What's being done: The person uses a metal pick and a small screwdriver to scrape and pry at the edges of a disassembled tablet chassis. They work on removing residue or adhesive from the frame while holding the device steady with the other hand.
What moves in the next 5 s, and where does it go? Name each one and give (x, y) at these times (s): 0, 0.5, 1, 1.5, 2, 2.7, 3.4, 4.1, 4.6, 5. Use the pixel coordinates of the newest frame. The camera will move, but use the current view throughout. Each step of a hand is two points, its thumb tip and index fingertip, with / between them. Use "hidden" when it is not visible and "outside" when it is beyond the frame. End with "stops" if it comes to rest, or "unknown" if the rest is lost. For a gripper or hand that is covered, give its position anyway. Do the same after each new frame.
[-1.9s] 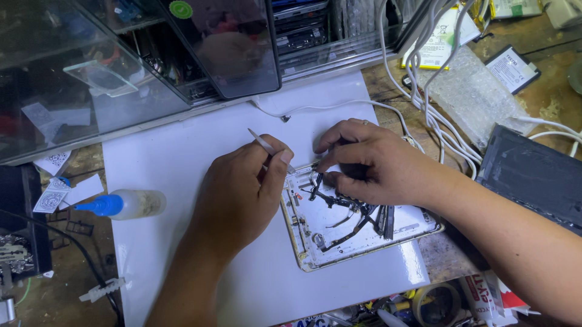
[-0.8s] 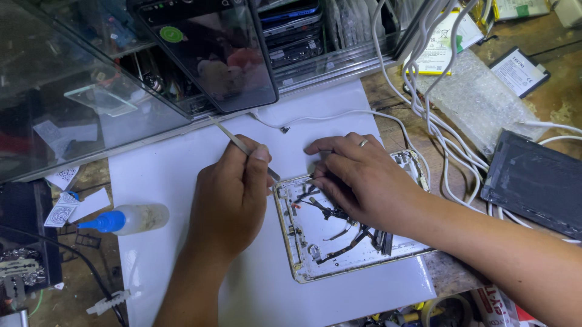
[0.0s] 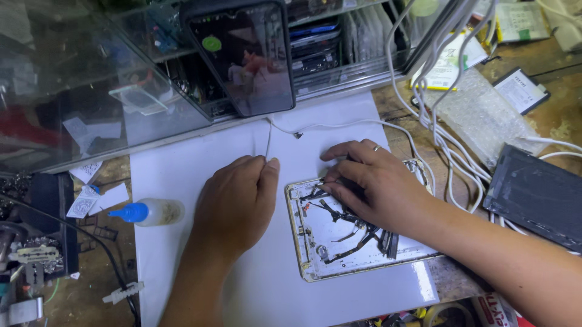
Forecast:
metal tweezers: (266, 163) (269, 170) (271, 170) (272, 172) (272, 174) (274, 174) (273, 180) stops
left hand: (272, 161)/(262, 184) (289, 184)/(282, 180) (293, 182)/(288, 180) (297, 185)/(286, 182) (295, 183)/(284, 184) (294, 186)/(282, 187) (295, 188)/(283, 192) (292, 190)/(281, 195) (292, 189)/(280, 193) (305, 205)/(285, 197)
right hand: (330, 191)/(335, 184) (338, 182)/(340, 175) (342, 181)/(342, 175) (347, 184)/(345, 173) (344, 187)/(345, 179) (338, 183)/(339, 169) (336, 188)/(344, 181) (336, 192)/(341, 179) (331, 184)/(339, 176) (331, 190)/(336, 185)

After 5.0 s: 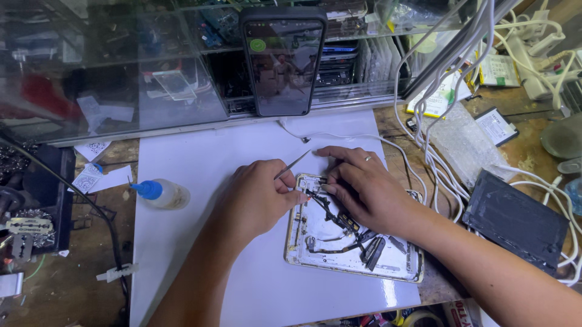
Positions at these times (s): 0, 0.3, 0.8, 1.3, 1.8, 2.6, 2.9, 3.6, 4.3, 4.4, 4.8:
metal tweezers: (278, 174) (281, 174) (281, 176) (285, 177) (286, 185) (281, 189) (276, 168) (271, 253) (264, 248) stops
silver tablet chassis: (354, 229) (354, 229) (359, 230) (357, 230) (316, 252) (298, 253) (298, 255) (306, 257) (299, 262) (299, 261) (301, 268)
left hand: (306, 200)/(286, 192) (306, 201)/(288, 191) (308, 203)/(288, 193) (304, 195)/(293, 185) (301, 185)/(302, 177) (299, 189)/(298, 163) (293, 160)/(289, 166) (294, 304)/(290, 277) outside outside outside
right hand: (330, 190)/(336, 186) (331, 197)/(336, 193) (334, 200)/(337, 196) (336, 200)/(340, 193) (345, 202)/(331, 190) (339, 198)/(320, 178) (340, 196)/(321, 180) (343, 205)/(342, 193) (340, 206)/(335, 194) (343, 206)/(337, 195) (362, 206)/(349, 198)

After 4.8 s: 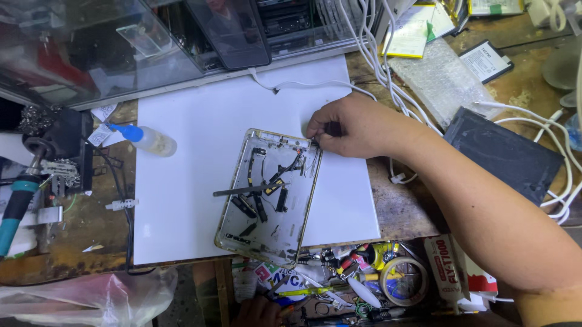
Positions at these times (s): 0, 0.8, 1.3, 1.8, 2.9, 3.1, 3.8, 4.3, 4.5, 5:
silver tablet chassis: (268, 197) (260, 191) (258, 188) (258, 187) (257, 186) (253, 180) stops
small orange screwdriver: (286, 312) (294, 174) (293, 173) (293, 168) (294, 165) (294, 166) (290, 171) stops
left hand: (283, 316)/(279, 307) (303, 180)/(293, 168) (300, 183)/(292, 171) (298, 180)/(293, 169) (300, 177)/(295, 168) (299, 174)/(294, 167) (300, 169)/(291, 163) (299, 170)/(291, 164) (299, 169)/(290, 162) (296, 166)/(291, 159)

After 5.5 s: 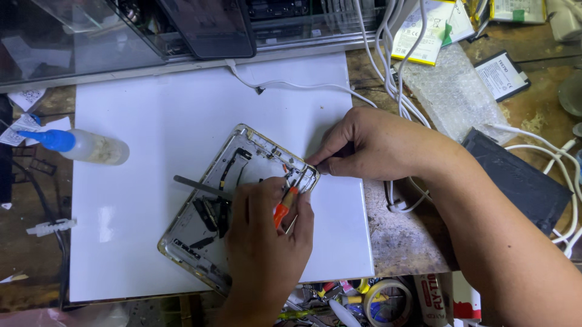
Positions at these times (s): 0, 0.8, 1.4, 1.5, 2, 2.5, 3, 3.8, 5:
metal tweezers: (219, 193) (219, 193) (219, 193) (219, 193) (219, 193) (219, 193) (219, 193) (219, 193) (278, 230)
silver tablet chassis: (239, 211) (241, 211) (241, 212) (239, 212) (241, 211) (238, 211) (238, 210) (236, 209) (301, 230)
small orange screwdriver: (285, 206) (292, 201) (292, 200) (290, 203) (290, 198) (282, 197) (281, 194) (278, 196) (300, 251)
left hand: (296, 194)/(281, 185) (299, 197)/(285, 185) (297, 197)/(286, 184) (298, 195)/(288, 184) (298, 196)/(288, 184) (293, 190)/(279, 187) (293, 187)/(279, 185) (291, 193)/(279, 193) (312, 274)/(314, 258)
right hand: (330, 170)/(309, 166) (334, 171)/(311, 162) (332, 169)/(313, 162) (332, 169)/(313, 162) (334, 169)/(313, 160) (332, 171)/(313, 163) (334, 171)/(313, 163) (332, 170)/(311, 163) (304, 147)/(315, 132)

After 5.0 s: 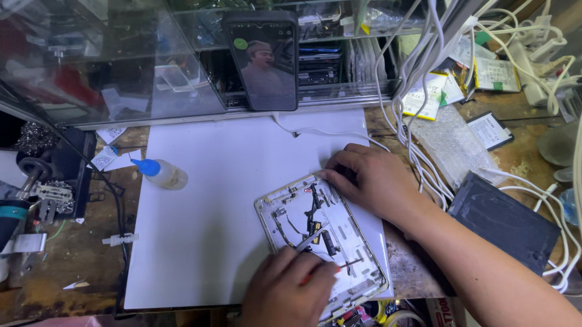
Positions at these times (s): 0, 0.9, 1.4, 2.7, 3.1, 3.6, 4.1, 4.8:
metal tweezers: (302, 246) (293, 165) (289, 118) (289, 121) (242, 218) (218, 251) stops
silver tablet chassis: (321, 247) (329, 240) (329, 217) (332, 218) (333, 235) (332, 249) (266, 203) (268, 221)
small orange screwdriver: (318, 273) (352, 277) (352, 277) (352, 277) (352, 277) (340, 291) (303, 247) (311, 220)
left hand: (331, 284)/(333, 269) (301, 191)/(286, 185) (308, 147)/(298, 142) (293, 156)/(287, 140) (238, 245)/(228, 217) (338, 303)/(327, 294) (311, 251)/(306, 235) (315, 220)/(309, 210)
right hand: (324, 178)/(332, 168) (329, 178)/(324, 165) (331, 174)/(326, 160) (331, 174)/(321, 158) (332, 174)/(333, 166) (343, 181)/(342, 171) (343, 194)/(343, 190) (348, 190)/(332, 183)

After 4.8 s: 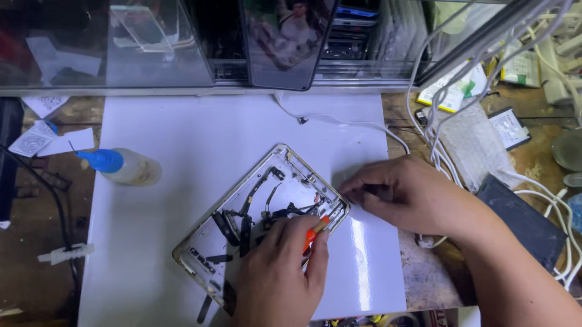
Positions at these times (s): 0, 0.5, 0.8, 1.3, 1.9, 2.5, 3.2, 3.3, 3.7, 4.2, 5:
right hand: (364, 204)/(344, 191) (360, 212)/(347, 202) stops

